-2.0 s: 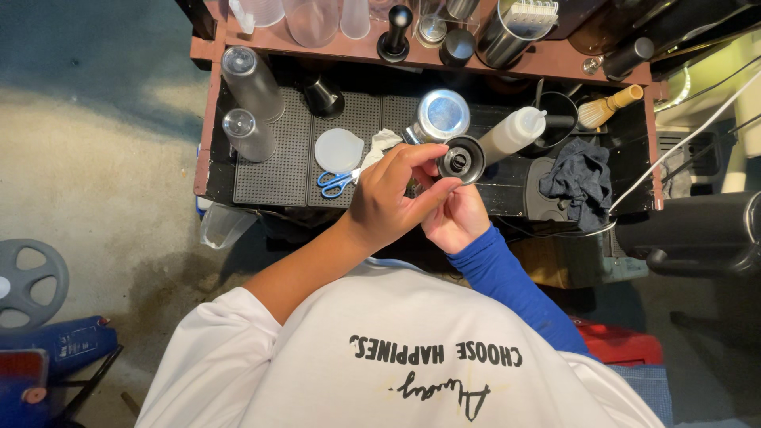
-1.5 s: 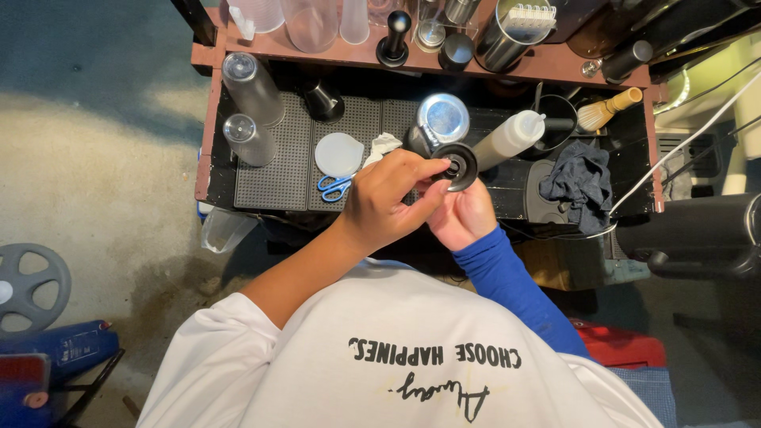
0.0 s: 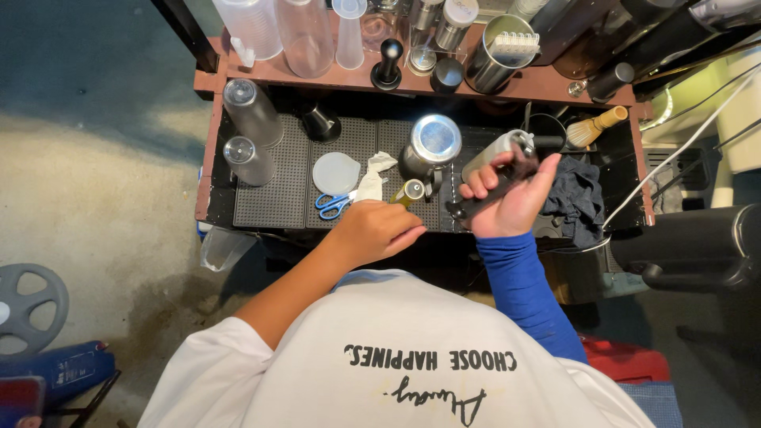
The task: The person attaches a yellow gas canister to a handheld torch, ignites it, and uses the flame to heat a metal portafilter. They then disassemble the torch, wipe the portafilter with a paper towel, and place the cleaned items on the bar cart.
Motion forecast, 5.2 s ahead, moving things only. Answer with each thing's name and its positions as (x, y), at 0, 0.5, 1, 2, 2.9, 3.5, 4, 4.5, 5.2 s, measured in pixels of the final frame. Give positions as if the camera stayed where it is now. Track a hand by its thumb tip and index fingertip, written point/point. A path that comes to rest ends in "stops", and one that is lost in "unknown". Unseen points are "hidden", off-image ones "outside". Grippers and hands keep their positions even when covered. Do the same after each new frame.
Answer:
black handheld torch: (505, 176) (527, 179) (524, 179) (518, 187) (507, 194) (497, 179) (440, 181) (435, 179) (445, 194)
left hand: (420, 232)/(412, 227) (396, 234)/(390, 231) (395, 234)/(389, 231) (373, 214)/(369, 213) (205, 165)/(222, 84) (201, 163)/(199, 139) (415, 214)/(410, 207) (385, 206)/(384, 215) (388, 205)/(387, 201)
right hand: (558, 157)/(504, 156) (581, 157)/(540, 150) (575, 159)/(535, 152) (571, 181)/(538, 166) (553, 189)/(523, 169) (547, 158)/(501, 155) (468, 158)/(429, 158) (474, 174)/(458, 156) (476, 190)/(477, 179)

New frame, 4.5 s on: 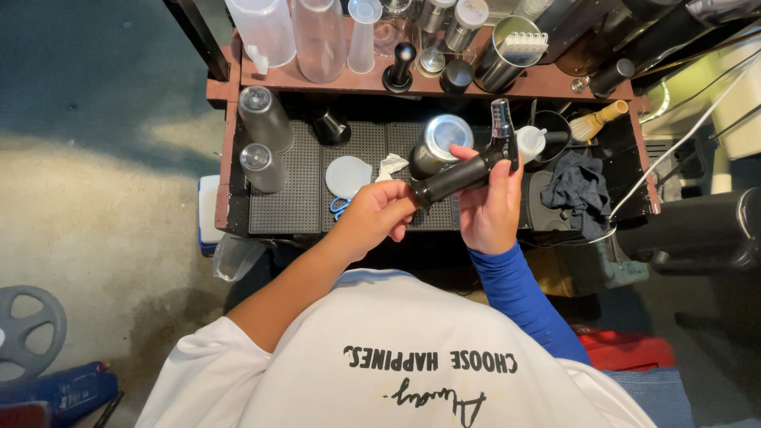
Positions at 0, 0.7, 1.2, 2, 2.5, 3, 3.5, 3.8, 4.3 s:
black handheld torch: (466, 171) (479, 184) (526, 169) (519, 172) (617, 75) outside (518, 17) (526, 18) (533, 16)
left hand: (417, 200)/(416, 208) (421, 198)/(420, 194) (472, 173)/(469, 163) (471, 180)/(468, 172) (473, 182)/(470, 162) (417, 202)/(415, 188) (398, 211)/(395, 200) (400, 211)/(398, 200) (338, 179)/(333, 139)
right hand: (506, 164)/(488, 148) (510, 179)/(508, 169) (545, 185)/(556, 171) (538, 195)/(564, 183) (620, 107)/(650, 96) (550, 6)/outside (516, 37)/(540, 13) (523, 31)/(552, 3) (527, 105)/(576, 57)

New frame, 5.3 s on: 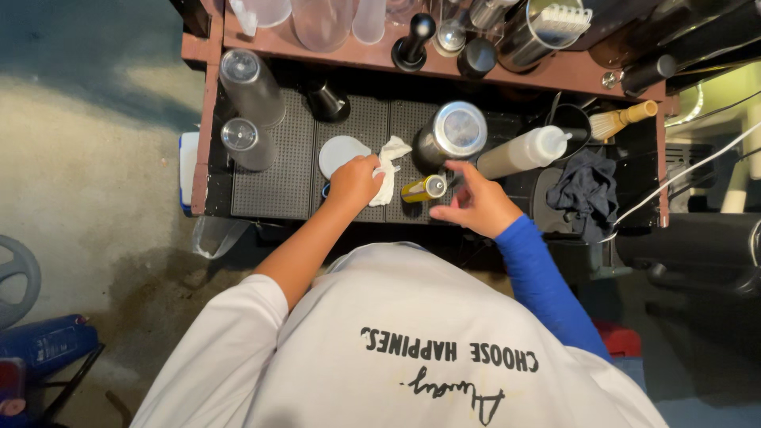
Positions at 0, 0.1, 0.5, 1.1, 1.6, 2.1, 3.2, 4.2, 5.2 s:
yellow gas canister: (423, 189) (422, 189) (373, 255) (294, 233) (271, 194) hidden hidden hidden hidden
white paper towel: (386, 170) (385, 168) (221, 192) (191, 349) (183, 366) (191, 351) (388, 219) (282, 220) (278, 288)
translucent plastic lid: (341, 156) (341, 156) (341, 156) (341, 156) (341, 156) (341, 156) (331, 148) (314, 203) (305, 202)
left hand: (384, 175)/(376, 166) (380, 172)/(374, 167) (243, 212)/(230, 219) (191, 344)/(187, 352) (180, 361)/(182, 366) (196, 348)/(195, 353) (340, 171)/(314, 133) (278, 168)/(327, 151) (271, 177)/(316, 152)
right hand: (436, 213)/(448, 166) (422, 205)/(434, 171) (381, 267)/(385, 242) (285, 239)/(292, 221) (274, 208)/(274, 191) (261, 306)/(254, 294) (401, 219)/(403, 207) (313, 234)/(296, 216) (306, 253)/(296, 242)

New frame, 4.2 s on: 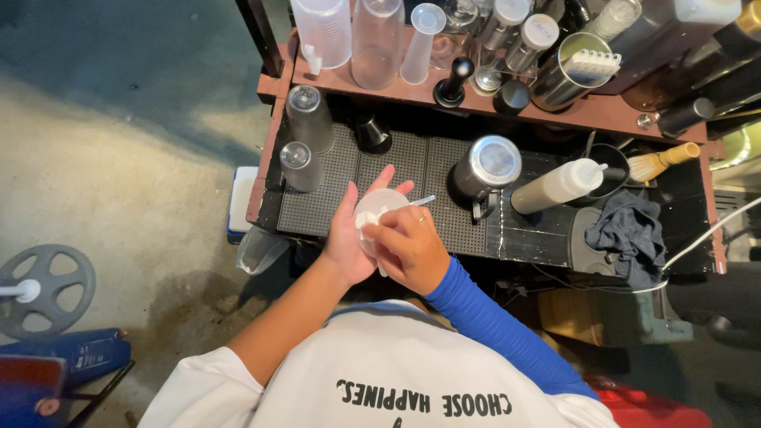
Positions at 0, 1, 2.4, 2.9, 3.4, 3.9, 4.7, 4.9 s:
white paper towel: (369, 222) (368, 274) (408, 201) (410, 198) (405, 202) (364, 222) (389, 210) (402, 229)
translucent plastic lid: (379, 216) (374, 214) (368, 192) (390, 231) (387, 240) (378, 217) (375, 235) (381, 228)
left hand: (348, 182)/(392, 168) (345, 188)/(386, 167) (364, 196)/(356, 181) (385, 237)/(373, 225) (383, 237)/(389, 217) (340, 203)/(380, 178) (360, 242)/(381, 192) (367, 242)/(388, 190)
right hand: (379, 246)/(367, 226) (376, 263)/(369, 250) (417, 211)/(418, 196) (416, 209)/(418, 195) (408, 223)/(407, 209) (383, 236)/(372, 220) (393, 208)/(401, 208) (397, 202)/(408, 206)

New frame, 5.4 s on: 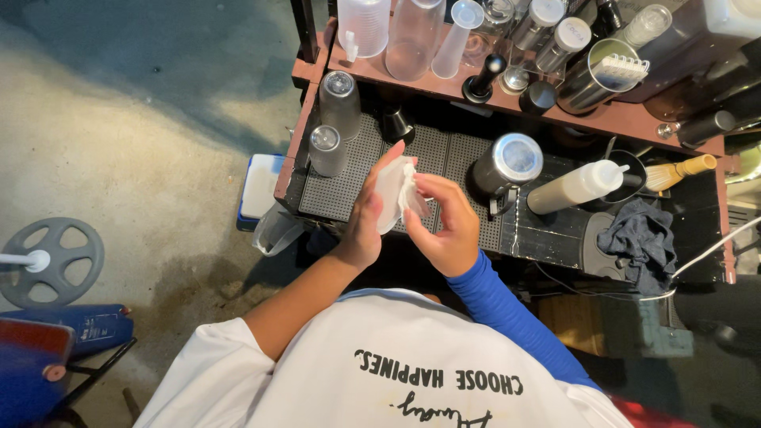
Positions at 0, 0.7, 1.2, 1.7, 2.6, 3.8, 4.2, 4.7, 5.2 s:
white paper towel: (409, 190) (369, 222) (384, 242) (402, 221) (378, 238) (418, 215) (392, 200) (400, 179) (397, 195)
translucent plastic lid: (392, 194) (360, 190) (376, 195) (381, 198) (381, 191) (394, 212) (389, 201) (394, 221) (391, 213)
left hand: (376, 196)/(402, 151) (341, 206)/(362, 147) (362, 223)/(381, 162) (359, 218)/(394, 151) (368, 211)/(395, 153) (396, 233)/(408, 175) (359, 173)/(402, 148) (368, 175)/(417, 164) (366, 173)/(414, 163)
right hand: (411, 206)/(421, 183) (377, 226)/(377, 214) (384, 234)/(377, 225) (415, 228)/(411, 210) (392, 238)/(380, 228) (432, 214)/(425, 201) (405, 232)/(394, 216) (405, 224)/(394, 195) (409, 226)/(403, 206)

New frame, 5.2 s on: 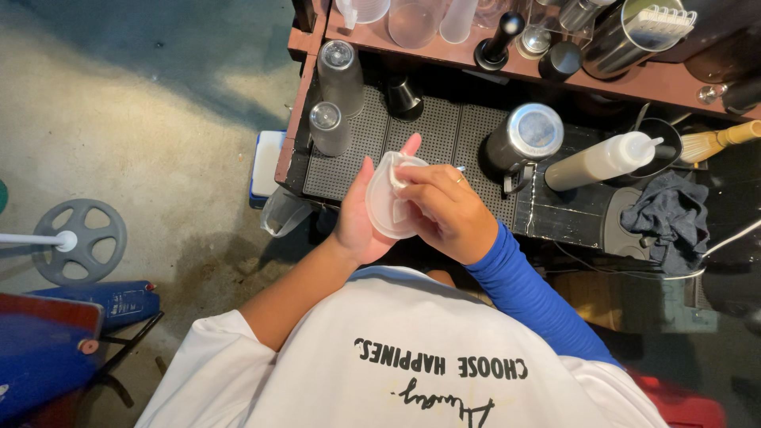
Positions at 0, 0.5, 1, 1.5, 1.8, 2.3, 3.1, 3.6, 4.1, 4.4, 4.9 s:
white paper towel: (397, 178) (390, 165) (397, 183) (440, 182) (414, 178) (414, 178) (426, 179) (432, 166) (398, 221) (421, 218) (438, 197)
translucent plastic lid: (394, 196) (394, 205) (393, 209) (406, 197) (410, 197) (389, 185) (408, 200) (411, 190) (401, 170) (411, 173) (393, 196)
left hand: (364, 156)/(417, 140) (376, 168)/(406, 145) (384, 178)/(408, 156) (385, 160)/(429, 147) (393, 158)/(434, 144) (358, 159)/(394, 123) (389, 178)/(429, 149) (391, 182)/(418, 134) (381, 194)/(410, 131) (415, 199)/(428, 140) (397, 212)/(380, 131)
right hand: (413, 211)/(404, 191) (408, 200)/(394, 175) (413, 193)/(405, 178) (442, 186)/(458, 177) (427, 196)/(424, 169) (428, 191)/(421, 171) (437, 188)/(436, 172) (440, 171)/(439, 162) (402, 211)/(399, 203) (419, 206)/(407, 196) (438, 193)/(428, 187)

